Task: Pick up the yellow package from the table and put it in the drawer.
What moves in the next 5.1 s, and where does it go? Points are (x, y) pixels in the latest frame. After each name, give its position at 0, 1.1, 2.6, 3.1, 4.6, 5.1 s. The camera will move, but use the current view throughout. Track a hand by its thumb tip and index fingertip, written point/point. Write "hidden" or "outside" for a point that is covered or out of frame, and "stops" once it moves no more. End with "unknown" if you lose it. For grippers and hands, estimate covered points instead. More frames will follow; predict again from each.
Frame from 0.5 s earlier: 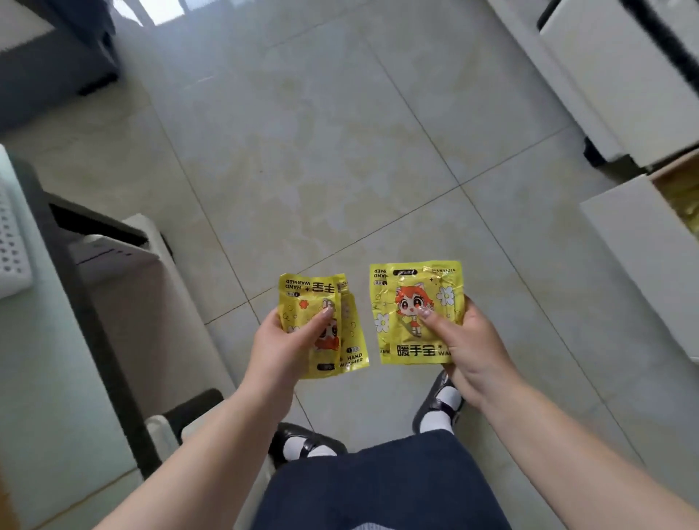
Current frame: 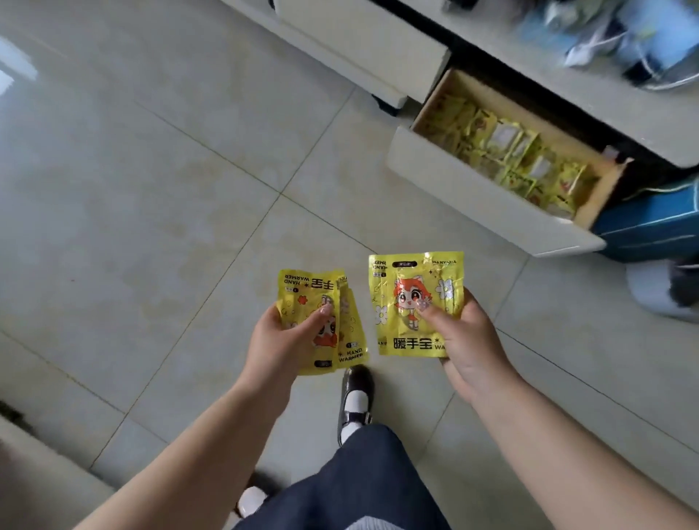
bunch of yellow hand warmer packets: (320, 321) (547, 115) (527, 175) (534, 164) (537, 138) hidden
yellow hand warmer packet: (416, 304) (597, 194) (546, 221) (569, 204) (593, 155) hidden
wooden drawer with white front: (505, 169) (505, 169) (505, 169) (505, 169) (530, 138) (537, 121)
left hand: (330, 304)/(322, 301) (523, 132)/(528, 128) (505, 176)/(492, 178) (512, 179)/(512, 149) (525, 118)/(515, 131) (549, 64)/(525, 98)
right hand: (411, 303)/(420, 287) (604, 179)/(600, 183) (556, 225)/(550, 231) (547, 196)/(563, 190) (548, 137)/(531, 170) (598, 82)/(563, 112)

